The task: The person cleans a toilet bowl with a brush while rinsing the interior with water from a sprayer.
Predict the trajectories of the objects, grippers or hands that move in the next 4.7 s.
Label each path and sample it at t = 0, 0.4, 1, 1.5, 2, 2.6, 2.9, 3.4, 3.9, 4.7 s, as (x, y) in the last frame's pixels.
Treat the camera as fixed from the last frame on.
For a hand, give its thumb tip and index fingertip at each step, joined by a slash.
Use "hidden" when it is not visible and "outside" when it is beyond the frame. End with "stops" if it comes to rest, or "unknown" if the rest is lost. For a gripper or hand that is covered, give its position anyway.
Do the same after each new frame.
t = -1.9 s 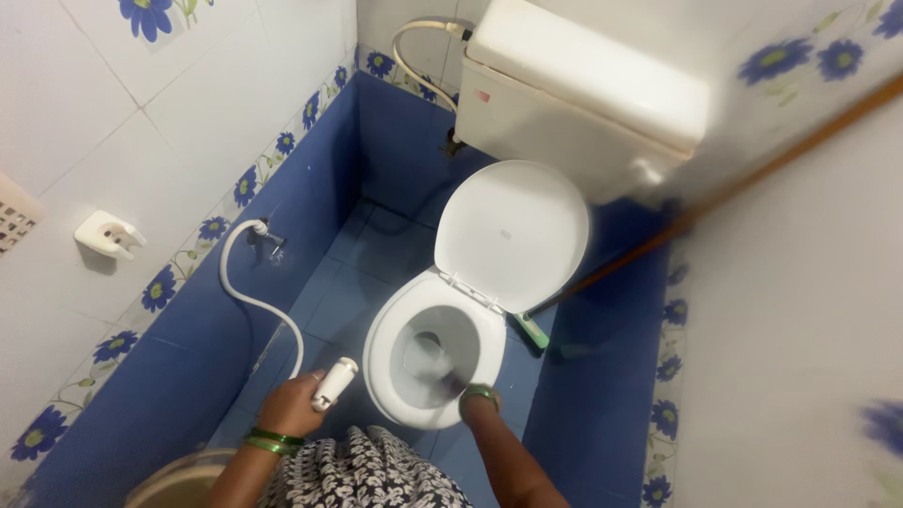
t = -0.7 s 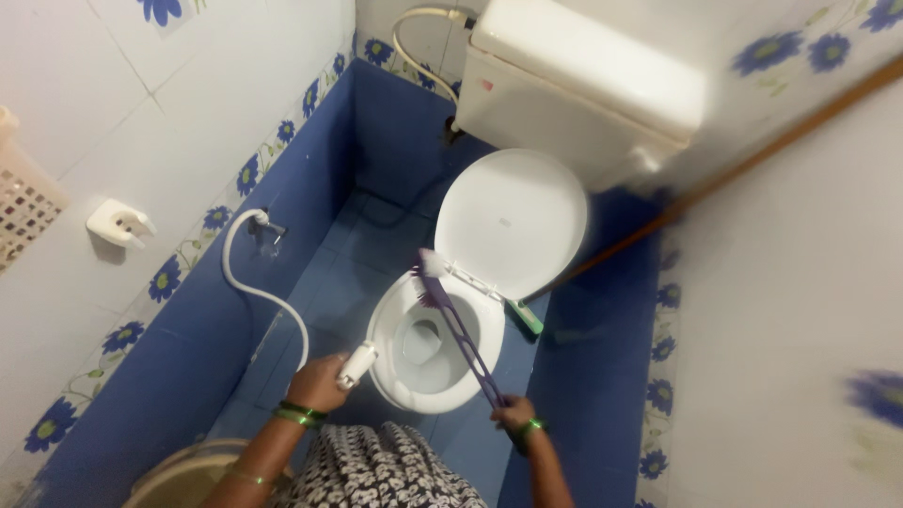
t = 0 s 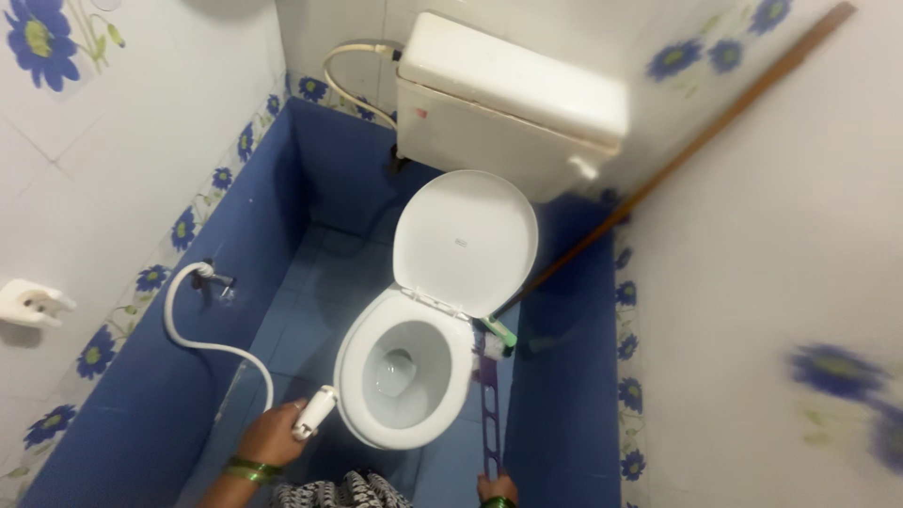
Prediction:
purple toilet brush: (490, 406) (472, 426) (464, 430) (478, 411) (453, 490) (437, 492) (380, 444) (389, 438) (396, 405) (432, 387)
white handheld sprayer with hose: (315, 413) (330, 416) (347, 439) (351, 479) outside outside (266, 503) outside (252, 503) (284, 462)
left hand: (312, 427)/(304, 401) (328, 430)/(323, 404) (341, 452)/(343, 428) (334, 491)/(343, 477) outside outside outside/(256, 507) outside outside/(245, 497) (273, 480)/(267, 476)
right hand: (477, 467)/(499, 461) (471, 470)/(494, 466) outside/(495, 487) (484, 483)/(501, 473) outside outside (431, 503)/(435, 469) (442, 495)/(445, 458) (420, 466)/(435, 439) (424, 438)/(441, 434)

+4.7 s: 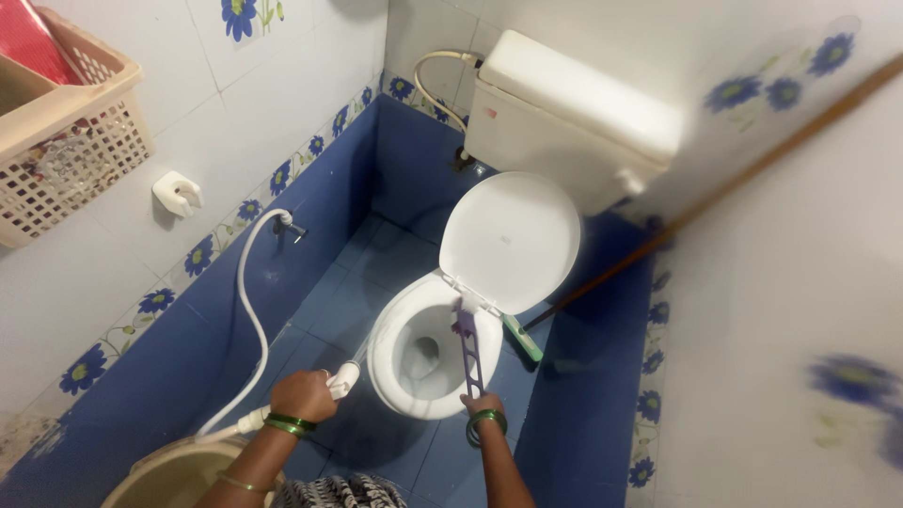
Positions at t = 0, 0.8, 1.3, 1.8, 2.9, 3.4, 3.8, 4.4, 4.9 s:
purple toilet brush: (470, 351) (473, 386) (481, 412) (478, 408) (458, 412) (482, 422) (500, 429) (487, 383) (433, 347)
white handheld sprayer with hose: (341, 381) (385, 402) (407, 445) (360, 453) (331, 417) (397, 438) (403, 416) (332, 392) (319, 405)
left hand: (332, 393)/(326, 390) (375, 417)/(369, 407) (391, 455)/(390, 449) (343, 461)/(344, 456) (319, 428)/(318, 422) (380, 442)/(382, 438) (389, 424)/(388, 419) (321, 408)/(319, 391) (308, 422)/(309, 398)
right hand: (459, 395)/(473, 397) (466, 433)/(474, 431) (477, 459)/(483, 462) (474, 457)/(480, 461) (454, 459)/(462, 458) (476, 477)/(484, 473) (489, 482)/(499, 475) (463, 417)/(473, 418) (432, 402)/(448, 381)

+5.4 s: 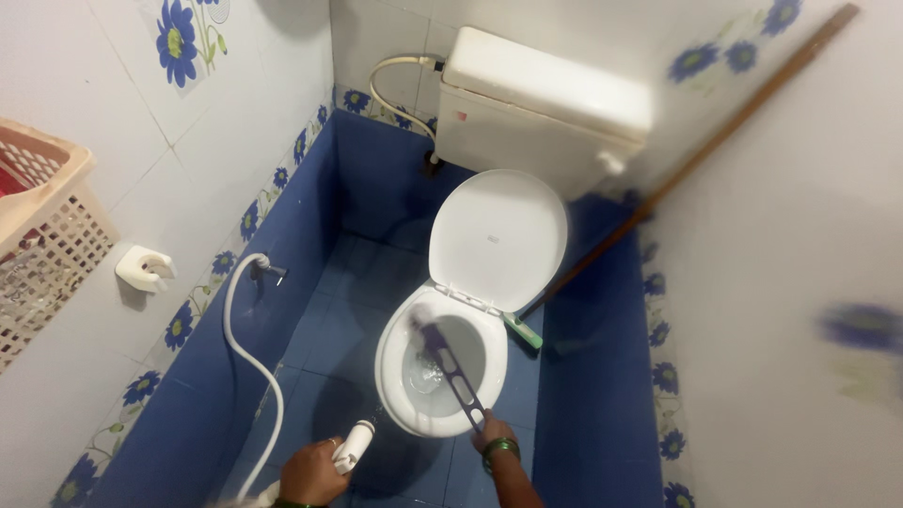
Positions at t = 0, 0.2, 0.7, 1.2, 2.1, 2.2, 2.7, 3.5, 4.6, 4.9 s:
purple toilet brush: (451, 370) (449, 373) (457, 364) (448, 431) (465, 437) (450, 424) (511, 493) (534, 458) (528, 407) (528, 404)
white handheld sprayer with hose: (353, 447) (350, 451) (352, 460) (367, 462) (389, 467) (395, 465) (402, 463) (425, 454) (410, 457) (389, 454)
left hand: (349, 461)/(340, 440) (347, 465)/(338, 443) (349, 475)/(341, 455) (363, 475)/(356, 463) (387, 478)/(380, 470) (393, 476)/(385, 469) (398, 475)/(390, 465) (417, 468)/(414, 455) (407, 468)/(401, 454) (386, 469)/(379, 447)
right hand: (475, 435)/(485, 410) (462, 438)/(474, 415) (468, 430)/(480, 410) (493, 498)/(492, 462) (515, 504)/(512, 468) (502, 491)/(497, 456) outside outside/(578, 494) (536, 466)/(555, 458) (533, 466)/(553, 458)

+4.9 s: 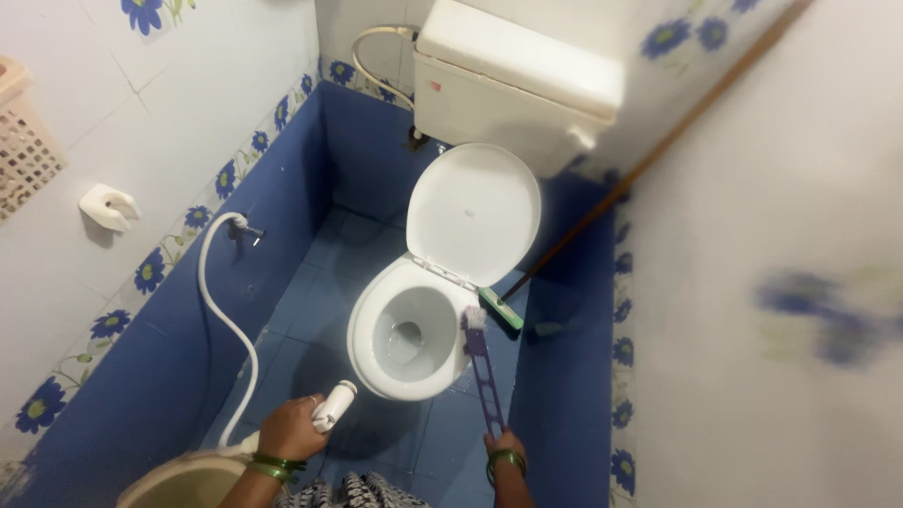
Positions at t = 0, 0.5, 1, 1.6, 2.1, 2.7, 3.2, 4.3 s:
purple toilet brush: (484, 374) (453, 331) (429, 324) (437, 336) (399, 316) (419, 331) (398, 373) (394, 358)
white handheld sprayer with hose: (333, 406) (311, 412) (300, 396) (300, 385) (292, 380) (304, 377) (315, 391) (334, 412)
left hand: (328, 420)/(324, 399) (302, 426)/(299, 402) (293, 407)/(288, 386) (295, 396)/(290, 376) (287, 394)/(282, 374) (299, 391)/(295, 371) (309, 404)/(308, 380) (326, 424)/(327, 408)
right hand: (482, 433)/(505, 427) (434, 375)/(449, 384) (422, 372)/(440, 373) (419, 378)/(436, 386) (403, 363)/(422, 361) (420, 381)/(439, 376) (426, 427)/(437, 404) (423, 410)/(433, 397)

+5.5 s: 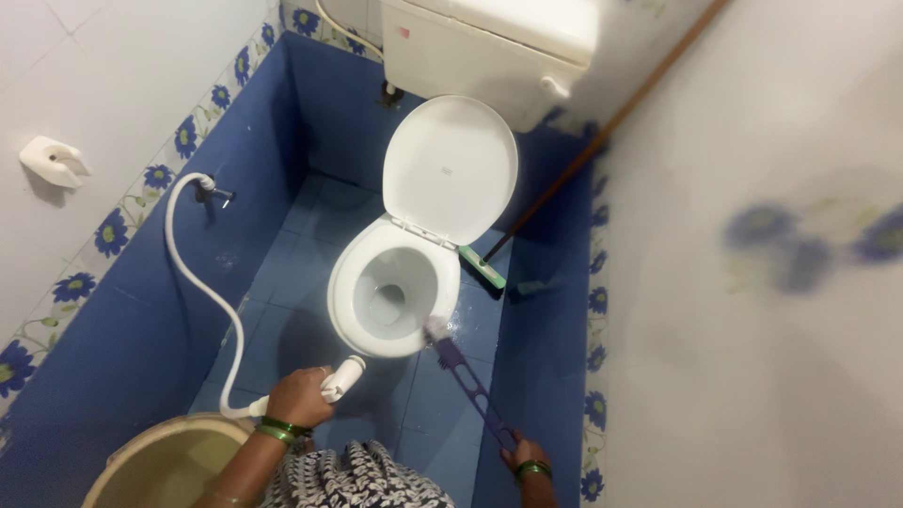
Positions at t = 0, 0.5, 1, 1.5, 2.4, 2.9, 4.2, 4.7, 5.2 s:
purple toilet brush: (473, 387) (472, 371) (472, 378) (465, 346) (436, 288) (461, 271) (451, 268) (499, 219) (427, 245)
white handheld sprayer with hose: (341, 380) (353, 380) (366, 381) (357, 371) (301, 341) (310, 336) (306, 292) (295, 289) (295, 277)
left hand: (329, 395)/(333, 381) (342, 389)/(346, 380) (351, 392)/(355, 380) (342, 384)/(349, 369) (305, 352)/(296, 336) (314, 342)/(307, 328) (309, 304)/(299, 290) (301, 300)/(290, 287) (301, 292)/(290, 280)
right hand: (495, 447)/(508, 421) (481, 432)/(500, 415) (481, 436)/(500, 425) (470, 406)/(488, 400) (428, 332)/(440, 337) (441, 316)/(466, 309) (486, 288)/(486, 296) (484, 275)/(510, 268) (447, 282)/(460, 267)

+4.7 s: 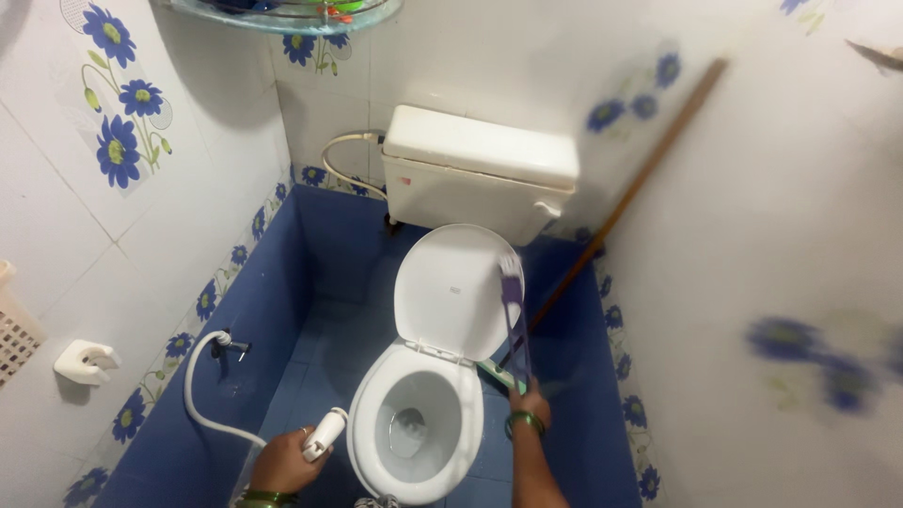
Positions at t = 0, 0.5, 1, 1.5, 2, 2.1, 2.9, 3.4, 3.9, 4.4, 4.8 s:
purple toilet brush: (515, 326) (448, 360) (510, 311) (462, 318) (467, 351) (465, 330) (512, 342) (503, 336) (477, 365) (464, 344) (483, 328)
white handheld sprayer with hose: (323, 435) (322, 421) (331, 426) (343, 425) (340, 429) (340, 428) (349, 427) (346, 432) (339, 431) (337, 437) (331, 447)
left hand: (330, 447)/(318, 432) (330, 437)/(317, 424) (338, 439)/(325, 426) (349, 439)/(339, 428) (346, 441)/(336, 430) (347, 441)/(337, 431) (354, 440)/(345, 425) (352, 444)/(343, 427) (347, 443)/(337, 426) (342, 449)/(333, 430) (337, 462)/(323, 440)
right hand: (510, 386)/(534, 374) (473, 398)/(483, 379) (502, 380)/(525, 370) (480, 380)/(498, 362) (479, 412)/(500, 396) (480, 397)/(500, 378) (500, 409)/(522, 396) (493, 403)/(515, 392) (487, 422)/(504, 406) (482, 405)/(501, 387) (493, 395)/(513, 377)

